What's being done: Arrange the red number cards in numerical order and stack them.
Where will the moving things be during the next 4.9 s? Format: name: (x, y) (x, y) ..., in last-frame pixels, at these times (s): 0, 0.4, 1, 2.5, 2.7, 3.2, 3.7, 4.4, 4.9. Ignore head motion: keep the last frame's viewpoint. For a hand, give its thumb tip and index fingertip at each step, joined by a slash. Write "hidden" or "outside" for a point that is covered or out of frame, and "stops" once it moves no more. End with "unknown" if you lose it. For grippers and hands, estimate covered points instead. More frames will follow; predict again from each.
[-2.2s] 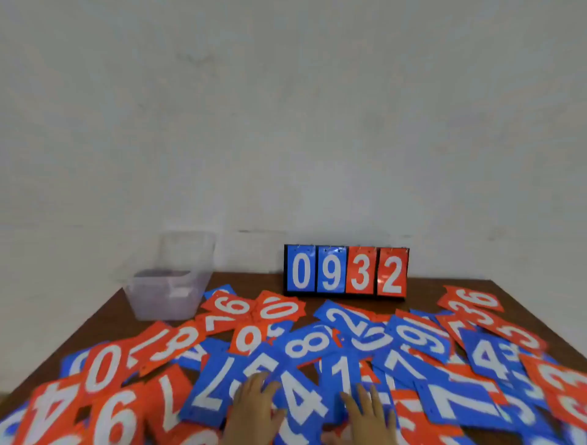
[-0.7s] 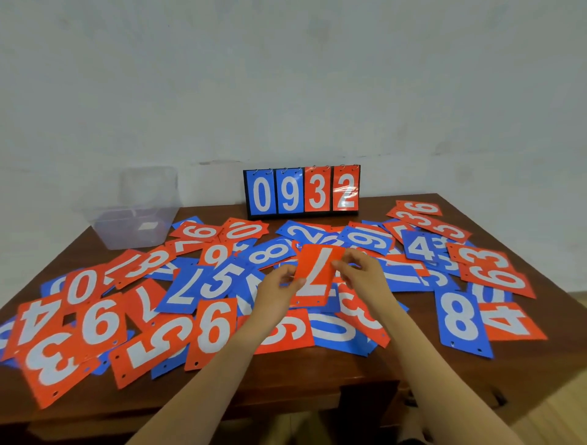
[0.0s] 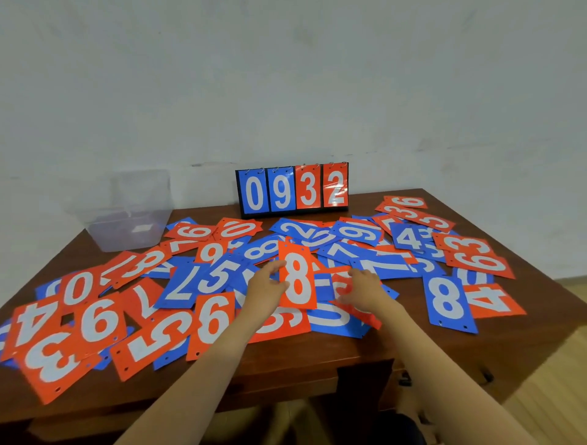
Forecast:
stack of red number cards: (297, 275) (291, 280) (288, 270) (284, 272) (280, 269) (267, 253) (263, 267) (267, 269) (277, 260)
red 3/2 card: (358, 303) (362, 303) (327, 224) (289, 284) (286, 279) hidden hidden hidden hidden
red 1 card: hidden hidden (342, 276) (340, 259) (329, 224) (291, 260) (267, 268) (270, 272) (282, 264)
red 5/6 card: hidden hidden hidden hidden (314, 264) (315, 267) (315, 268) (328, 264) (303, 224)
left hand: (287, 280)/(286, 259) (280, 285)/(278, 262) (274, 272)/(275, 252) (276, 270)/(275, 254) (273, 267)/(269, 249) (268, 251)/(261, 238) (253, 261)/(248, 248) (258, 265)/(255, 251) (266, 255)/(261, 240)
right hand: (333, 295)/(349, 271) (337, 297)/(359, 275) (338, 222)/(330, 221) (334, 237)/(331, 235) (338, 213)/(337, 213) (306, 239)/(308, 241) (306, 263)/(325, 263) (336, 249)/(340, 251) (318, 220)/(316, 217)

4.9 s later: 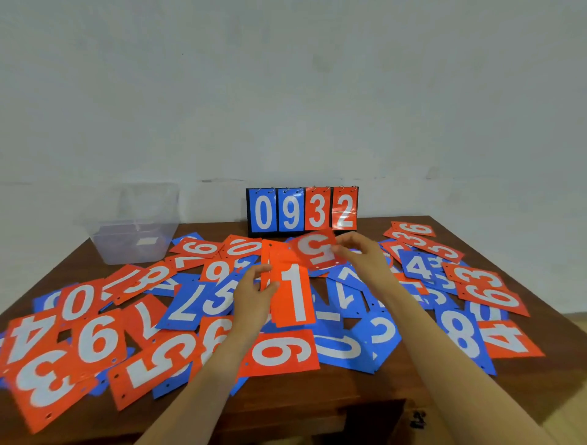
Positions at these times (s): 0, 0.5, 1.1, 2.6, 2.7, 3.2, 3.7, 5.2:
stack of red number cards: (287, 285) (254, 296) (257, 302) (206, 328) (209, 327) (157, 341) (161, 344) (267, 274)
red 1 card: (293, 290) (259, 300) hidden hidden hidden hidden hidden hidden
red 5/6 card: (317, 250) (291, 276) (260, 303) hidden hidden hidden hidden hidden
red 9 card: (280, 352) (280, 352) (280, 352) (233, 316) (220, 320) (163, 339) (165, 343) hidden
red 9/0 card: (213, 339) (213, 339) (213, 339) hidden hidden (204, 357) (211, 354) (271, 271)
left hand: (276, 279)/(272, 264) (243, 286)/(237, 272) (238, 296)/(235, 279) (192, 325)/(182, 304) (184, 329)/(175, 308) (139, 343)/(124, 320) (143, 348)/(136, 324) (255, 274)/(250, 259)
right hand: (332, 247)/(330, 243) (307, 278)/(303, 276) (282, 302)/(278, 299) (248, 313)/(255, 312) (232, 316)/(242, 314) (212, 345)/(223, 324) (210, 352)/(229, 307) (274, 296)/(271, 287)

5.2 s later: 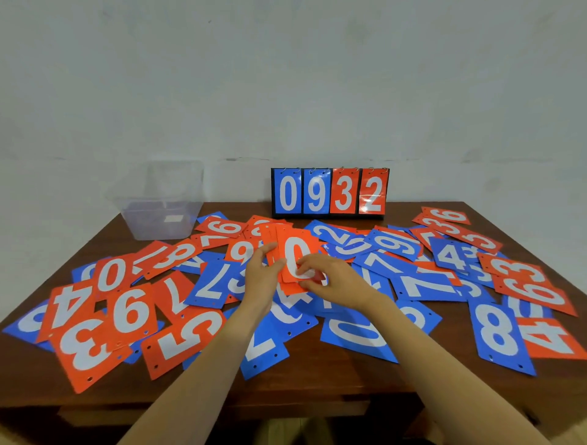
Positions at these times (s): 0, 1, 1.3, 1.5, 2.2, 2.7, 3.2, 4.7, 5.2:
stack of red number cards: (293, 258) (285, 235) (292, 236) (294, 233) (297, 238) (295, 236) (297, 231) (296, 242) (296, 237)
red 9/0 card: (300, 256) (287, 236) (294, 238) (297, 235) (300, 240) (298, 238) (303, 232) hidden hidden
red 9 card: hidden (318, 211) (318, 211) (320, 213) (324, 219) (322, 204) (330, 208) (300, 227) (300, 235)
red 5 card: hidden hidden hidden hidden hidden hidden hidden (349, 231) (326, 233)
left hand: (281, 257)/(276, 241) (276, 237)/(269, 221) (284, 236)/(279, 222) (287, 234)/(281, 219) (290, 238)/(285, 223) (288, 235)/(282, 220) (293, 232)/(285, 215) (287, 243)/(281, 228) (286, 239)/(284, 220)
right hand: (301, 281)/(297, 272) (313, 239)/(317, 244) (331, 225)/(332, 223) (329, 232)/(340, 225) (325, 245)/(344, 238) (342, 214)/(339, 215) (342, 222)/(344, 219) (360, 218)/(356, 217) (336, 217)/(335, 218)

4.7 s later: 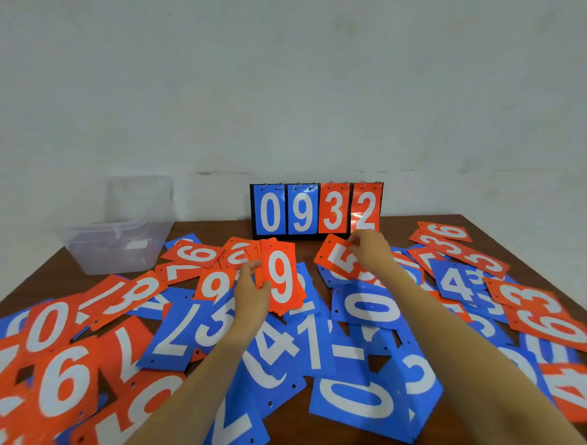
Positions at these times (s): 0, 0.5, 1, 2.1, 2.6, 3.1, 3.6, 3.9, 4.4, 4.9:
stack of red number cards: (279, 276) (277, 279) (287, 302) (306, 316) (285, 271) (279, 270) (290, 266) (296, 272) (295, 288) (290, 286)
red 9 card: (281, 276) (275, 316) hidden hidden hidden hidden hidden hidden hidden hidden
red 5 card: (342, 258) (315, 272) (292, 313) (306, 319) (285, 273) (279, 271) (290, 268) (296, 274) hidden hidden
red 6/7 card: (215, 284) (215, 284) (215, 284) (215, 284) (215, 284) (220, 281) (239, 235) (258, 248) (288, 281) (290, 285)
left hand: (268, 278)/(261, 259) (265, 282)/(262, 257) (265, 303)/(246, 279) (294, 329)/(279, 299) (247, 275)/(239, 262) (224, 289)/(201, 274) (209, 237)/(220, 229) (245, 253)/(241, 234) (266, 291)/(264, 264) (268, 289)/(259, 266)
right hand: (354, 242)/(349, 241) (327, 252)/(326, 253) (303, 287)/(311, 266) (314, 313)/(338, 275) (296, 264)/(306, 243) (292, 266)/(300, 249) (304, 263)/(312, 249) (310, 275)/(317, 260) (312, 283)/(315, 263) (304, 283)/(315, 254)

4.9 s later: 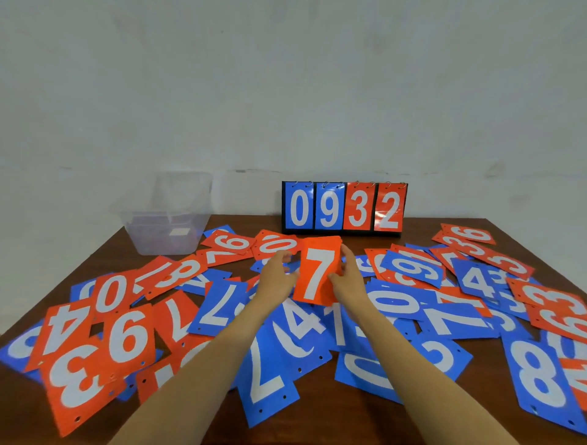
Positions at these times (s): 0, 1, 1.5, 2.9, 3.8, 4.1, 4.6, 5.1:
stack of red number cards: (318, 271) (340, 258) (350, 285) (328, 249) (340, 265) (329, 267) (301, 265) (284, 249)
red 6/7 card: (318, 271) (341, 256) (351, 286) hidden hidden hidden hidden hidden
red 0 card: (278, 245) (300, 236) (313, 257) (328, 250) (340, 265) hidden hidden hidden
red 8 card: hidden hidden (274, 245) (279, 239) (322, 250) (317, 267) (300, 266) (284, 249)
left hand: (298, 272)/(291, 252) (286, 228)/(285, 227) (298, 249)/(307, 245) (304, 248)/(288, 245) (314, 258)/(323, 254) (315, 292)/(320, 290) (297, 289)/(300, 287) (247, 246)/(237, 235)
right hand: (331, 268)/(341, 244) (355, 256)/(358, 239) (366, 284)/(371, 260) (339, 247)/(344, 233) (352, 262)/(361, 247) (348, 265)/(351, 247) (312, 266)/(320, 243) (295, 244)/(298, 230)

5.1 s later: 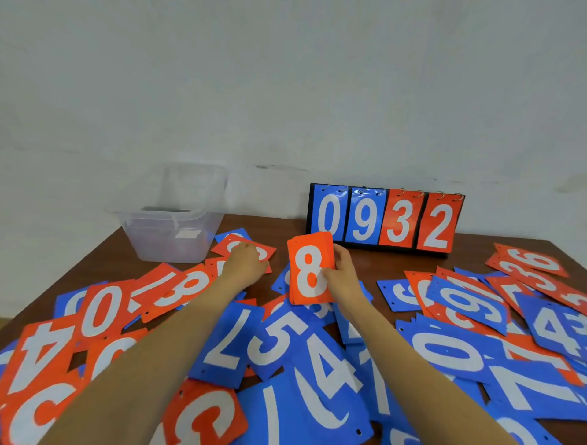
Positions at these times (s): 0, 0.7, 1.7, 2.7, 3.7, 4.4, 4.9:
stack of red number cards: (311, 269) (327, 280) (366, 300) (321, 282) (368, 309) (352, 302) (354, 297)
red 8 card: (311, 269) (327, 280) hidden hidden hidden hidden hidden
red 6 card: (244, 248) (278, 259) (363, 294) (321, 282) hidden hidden hidden
red 7 card: (221, 267) (221, 267) (221, 267) (245, 269) (363, 302) (351, 301) (354, 298)
left hand: (265, 259)/(253, 245) (272, 259)/(277, 259) (357, 341)/(365, 322) (280, 283)/(265, 269) (351, 340)/(361, 325) (327, 325)/(331, 305) (289, 301)/(294, 288)
right hand: (325, 265)/(329, 246) (340, 279)/(353, 254) (381, 301)/(397, 273) (335, 286)/(346, 263) (389, 303)/(398, 278) (371, 303)/(379, 274) (378, 301)/(381, 276)

